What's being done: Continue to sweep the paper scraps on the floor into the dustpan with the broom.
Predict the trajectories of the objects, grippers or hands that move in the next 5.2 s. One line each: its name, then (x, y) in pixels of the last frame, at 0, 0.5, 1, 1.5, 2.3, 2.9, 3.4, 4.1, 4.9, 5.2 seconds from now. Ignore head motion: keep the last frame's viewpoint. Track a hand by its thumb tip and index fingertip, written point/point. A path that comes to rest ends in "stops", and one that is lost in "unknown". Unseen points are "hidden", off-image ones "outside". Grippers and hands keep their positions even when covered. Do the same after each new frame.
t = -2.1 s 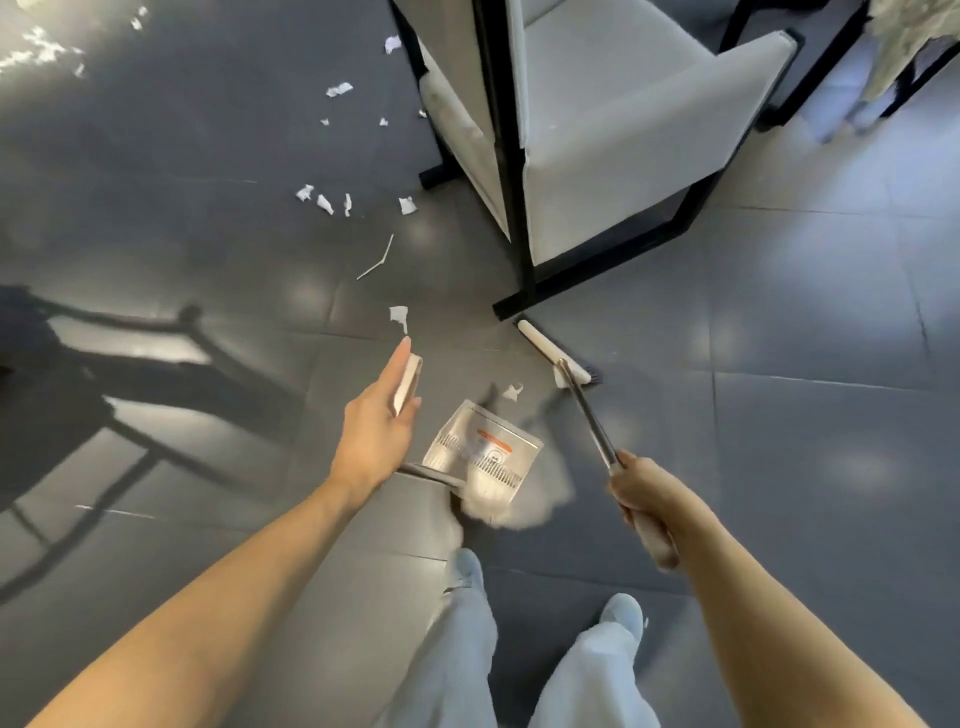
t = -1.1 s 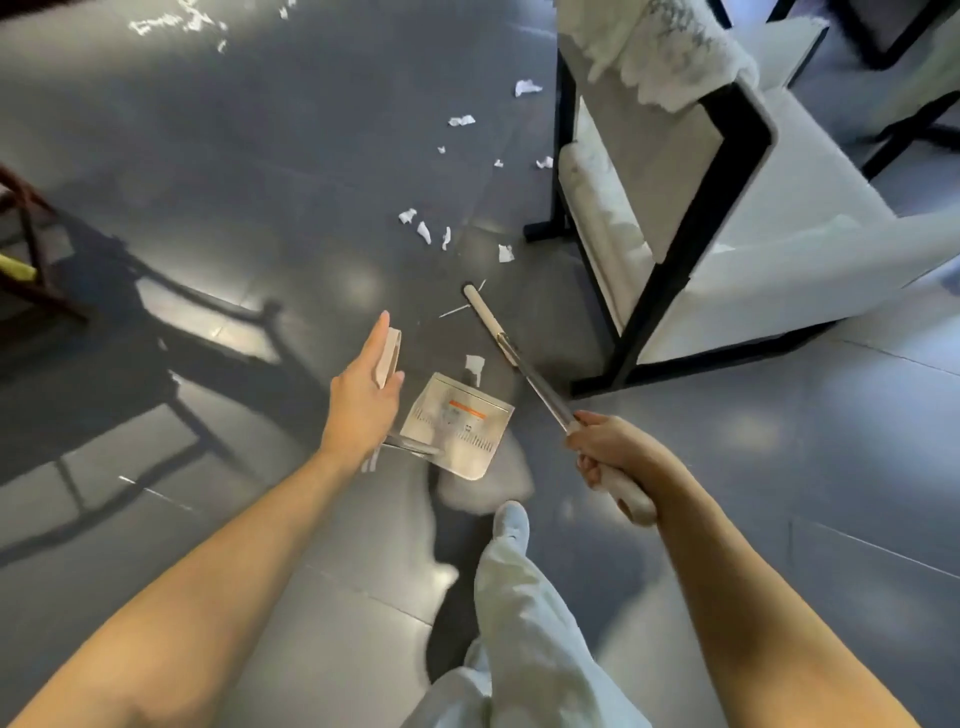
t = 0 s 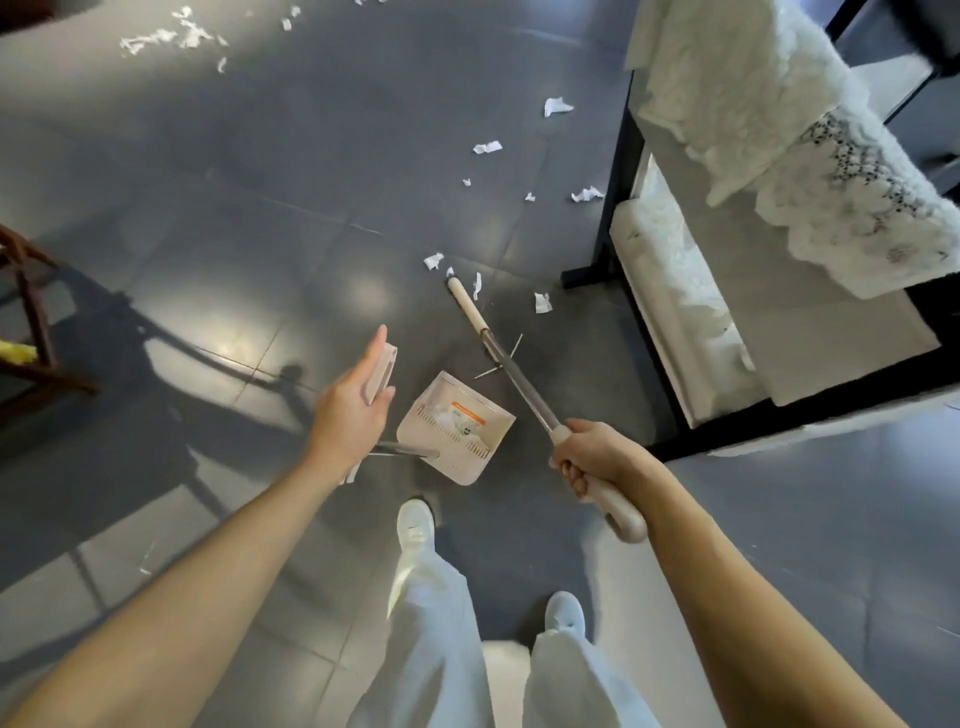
broom with cream handle: (531, 398) (443, 357) (433, 265) (457, 207) (370, 150) (255, 93) (291, 182) (269, 186) outside (446, 16)
beige long-handled dustpan: (453, 429) (376, 346) (359, 272) (309, 185) (263, 113) (245, 99) (228, 118) (259, 127) outside outside
left hand: (389, 386)/(373, 325) (350, 282)/(339, 225) (316, 214)/(306, 159) (263, 130)/(260, 77) (243, 60)/(254, 11) (248, 50)/(268, 11) (247, 89)/(266, 45) (281, 82)/(303, 43) outside outside
right hand: (560, 465)/(544, 442) (458, 408)/(455, 410) (450, 315)/(445, 310) (458, 251)/(452, 240) (345, 177)/(362, 187) (245, 119)/(242, 119) (231, 202)/(278, 214) (230, 212)/(260, 217) (374, 29)/(378, 37) (425, 42)/(424, 45)

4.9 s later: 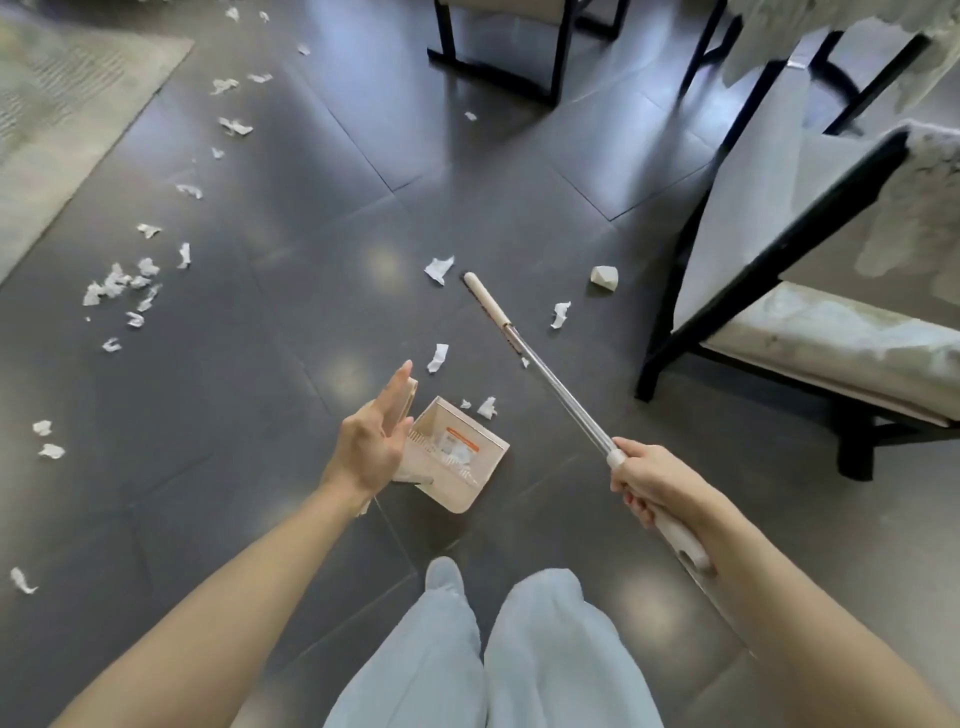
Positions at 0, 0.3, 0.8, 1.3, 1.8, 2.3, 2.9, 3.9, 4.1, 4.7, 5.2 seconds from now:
broom with cream handle: (573, 405) (559, 356) (498, 385) (448, 347) (379, 356) (362, 330) (333, 351) (339, 238) (302, 260) (231, 286) (397, 160)
beige long-handled dustpan: (451, 455) (421, 387) (405, 368) (341, 373) (283, 357) (265, 351) (236, 359) (224, 270) (183, 293) (143, 303) (284, 177)
left hand: (407, 423)/(410, 363) (365, 368)/(366, 305) (358, 339)/(357, 286) (300, 346)/(293, 290) (248, 315)/(237, 265) (227, 319)/(215, 267) (186, 334)/(172, 287) (135, 277)/(103, 222) (91, 304)/(52, 239) (76, 277)/(56, 231) (243, 144)/(241, 101)
right hand: (624, 476)/(602, 471) (603, 410)/(593, 410) (543, 436)/(532, 437) (484, 407)/(479, 375) (416, 399)/(409, 372) (411, 368)/(397, 342) (364, 381)/(361, 360) (376, 259)/(367, 260) (339, 281)/(333, 285) (269, 313)/(261, 303) (414, 193)/(414, 196)

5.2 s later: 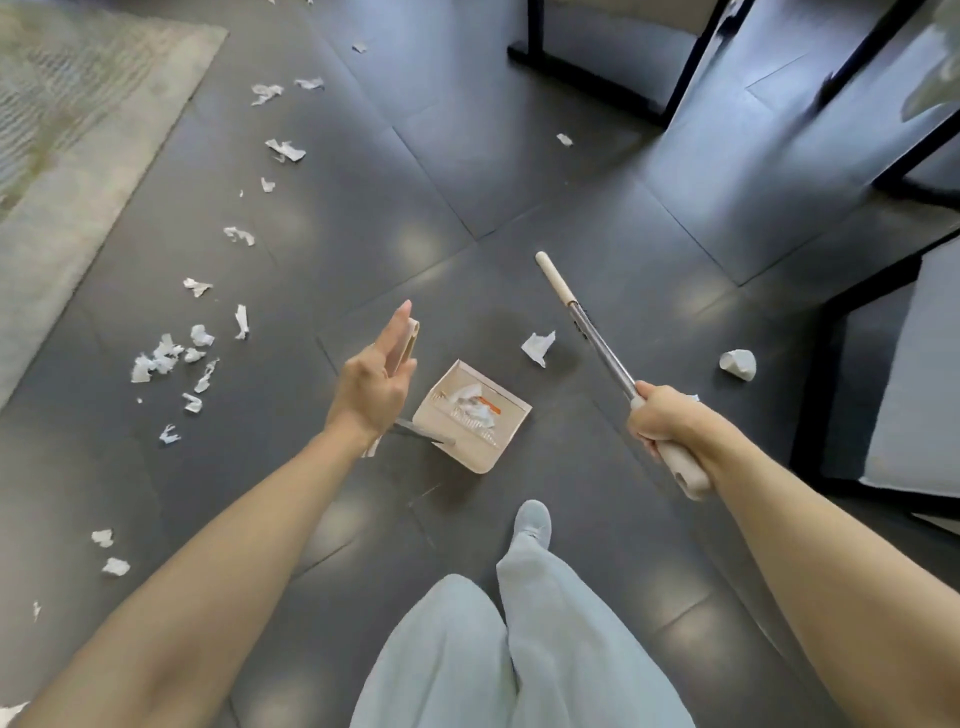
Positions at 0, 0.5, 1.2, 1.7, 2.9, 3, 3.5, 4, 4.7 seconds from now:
broom with cream handle: (607, 357) (564, 376) (856, 370) (945, 402) (746, 27) outside outside outside outside
beige long-handled dustpan: (470, 417) (492, 346) (712, 356) (873, 393) (660, 33) (637, 1) outside outside outside
crumpled white paper wad: (738, 363) (738, 363) (738, 363) (731, 369) (560, 196) (545, 181) (517, 166) (541, 151) (574, 129)
left hand: (408, 365)/(407, 304) (455, 285)/(473, 223) (665, 316)/(706, 252) (815, 361)/(871, 302) outside outside outside outside outside
right hand: (648, 428)/(629, 410) (619, 434)/(590, 401) (868, 448)/(846, 431) outside (789, 59)/(764, 50) (763, 26)/(738, 27) outside outside outside

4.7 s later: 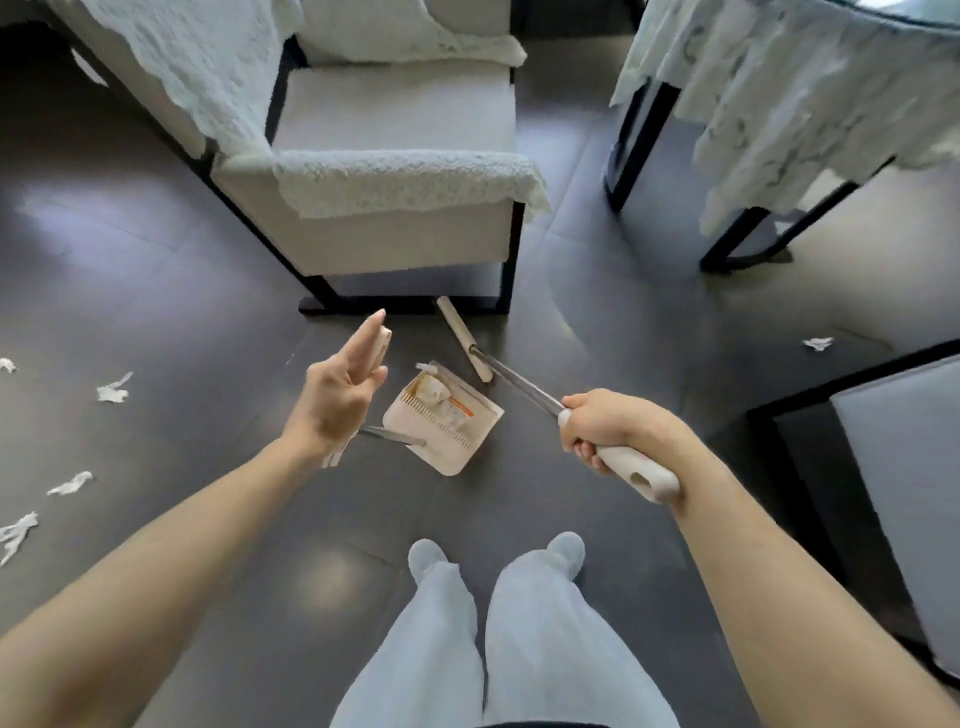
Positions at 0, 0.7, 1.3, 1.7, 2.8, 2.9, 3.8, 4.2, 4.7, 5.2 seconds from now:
broom with cream handle: (528, 389) (882, 299) outside outside outside outside outside (816, 308) (607, 383) (528, 331)
beige long-handled dustpan: (441, 419) (756, 278) (889, 190) (945, 173) (954, 159) (952, 160) (868, 202) (715, 325) (522, 463) (477, 382)
crumpled white paper wad: (430, 390) (732, 264) (877, 183) (935, 170) (939, 159) (939, 156) (842, 193) (673, 310) (485, 447) (450, 380)
white paper scrap: (818, 344) (818, 344) (818, 344) (818, 344) (785, 327) (769, 319) hidden hidden hidden hidden
long white paper scrap: hidden hidden (905, 351) (905, 351) (830, 305) (816, 296) hidden hidden hidden hidden
left hand: (381, 376)/(379, 315) (707, 216)/(728, 155) (873, 148)/(909, 112) (934, 135)/outside (952, 116)/outside (958, 119)/outside (820, 178)/(851, 119) (658, 309)/(671, 246) (470, 443)/(448, 389) (417, 373)/(384, 327)
right hand: (574, 440)/(550, 407) (875, 349)/(861, 337) outside outside outside outside outside (880, 346)/(836, 315) (672, 418)/(632, 395) (589, 347)/(561, 339)

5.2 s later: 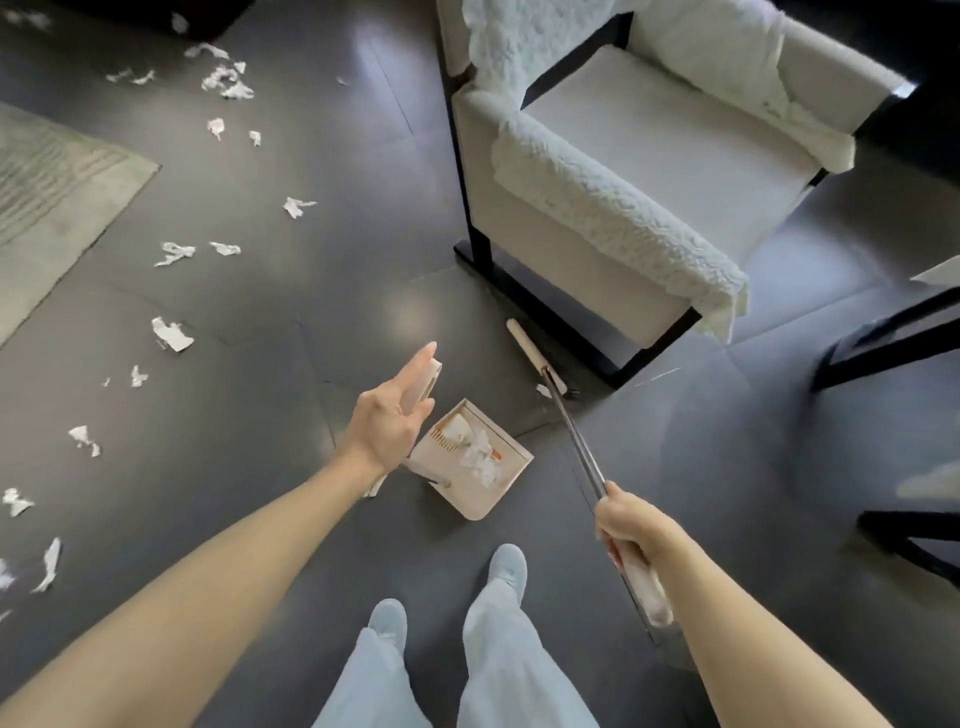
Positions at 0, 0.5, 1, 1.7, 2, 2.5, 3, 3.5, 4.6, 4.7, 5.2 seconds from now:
broom with cream handle: (581, 446) (551, 475) (411, 323) (372, 361) (314, 355) (249, 187) (246, 47) (228, 38) (65, 14) (65, 27) (72, 10)
beige long-handled dustpan: (468, 459) (456, 455) (305, 336) (255, 322) (246, 324) (188, 199) (161, 84) (148, 33) (60, 36) (56, 34) (63, 42)
crumpled white paper wad: (456, 431) (371, 369) (291, 311) (250, 295) hidden hidden hidden hidden hidden hidden hidden
white paper scrap: (297, 206) (297, 206) (297, 206) (297, 206) (297, 206) (297, 206) (297, 206) (176, 35) hidden hidden hidden
forked white paper scrap: (174, 252) (174, 252) (174, 252) (174, 252) (174, 252) (174, 252) (174, 252) (174, 252) (174, 252) (21, 53) hidden
left hand: (427, 402)/(433, 341) (404, 384)/(403, 328) (262, 298)/(261, 246) (235, 254)/(241, 198) (217, 258)/(220, 206) (96, 168)/(62, 115) (85, 65)/(48, 28) (98, 13)/outside (23, 58)/outside (18, 58)/outside (11, 62)/outside
right hand: (618, 519)/(607, 480) (641, 546)/(594, 494) (476, 392)/(460, 351) (388, 414)/(402, 392) (334, 411)/(338, 387) (283, 229)/(281, 216) (281, 59)/(273, 72) (261, 36)/(258, 53) outside/(99, 15) (104, 1)/(103, 26) outside/(100, 11)

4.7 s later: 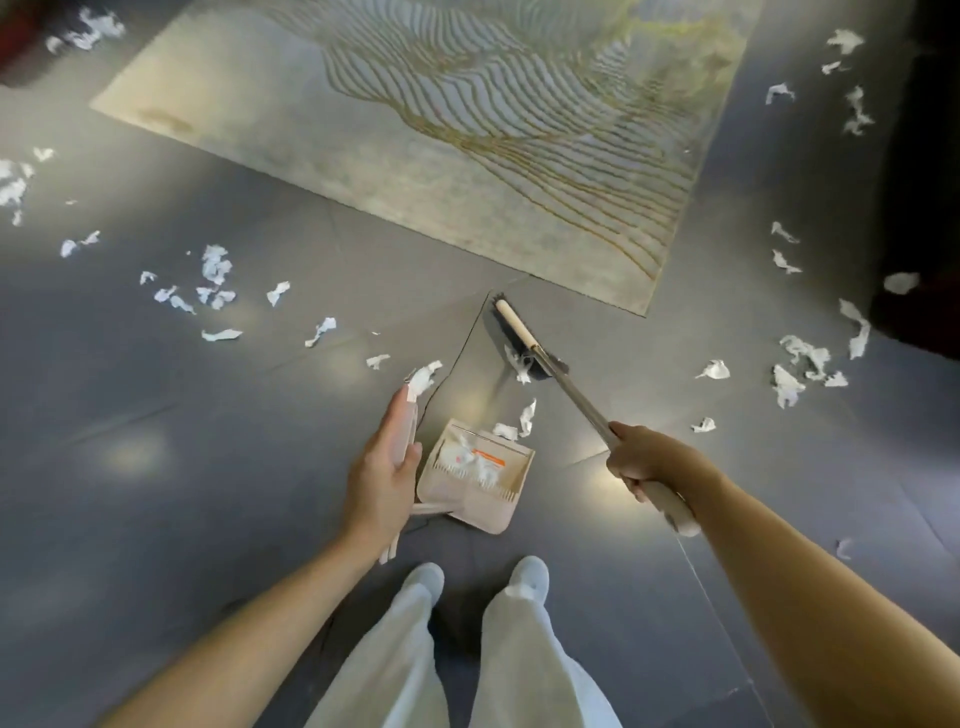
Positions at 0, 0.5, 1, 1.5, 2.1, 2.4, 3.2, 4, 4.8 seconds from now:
broom with cream handle: (582, 402) (538, 479) (455, 452) (303, 398) (260, 409) (209, 419) (132, 305) outside outside
beige long-handled dustpan: (474, 477) (468, 484) (356, 476) (164, 466) (164, 431) (151, 430) outside outside outside
large white paper scrap: (423, 378) (423, 378) (423, 378) (423, 378) (256, 393) hidden hidden hidden hidden
left hand: (412, 447)/(395, 384) (408, 435)/(396, 375) (288, 464)/(269, 403) (102, 452)/(82, 391) (95, 371)/(78, 318) (90, 377)/(69, 322) outside outside outside
right hand: (630, 464)/(607, 443) (603, 549)/(568, 499) (501, 526)/(491, 463) (320, 469)/(335, 438) (272, 475)/(283, 456) (233, 477)/(242, 457) (142, 347)/(164, 334) outside outside

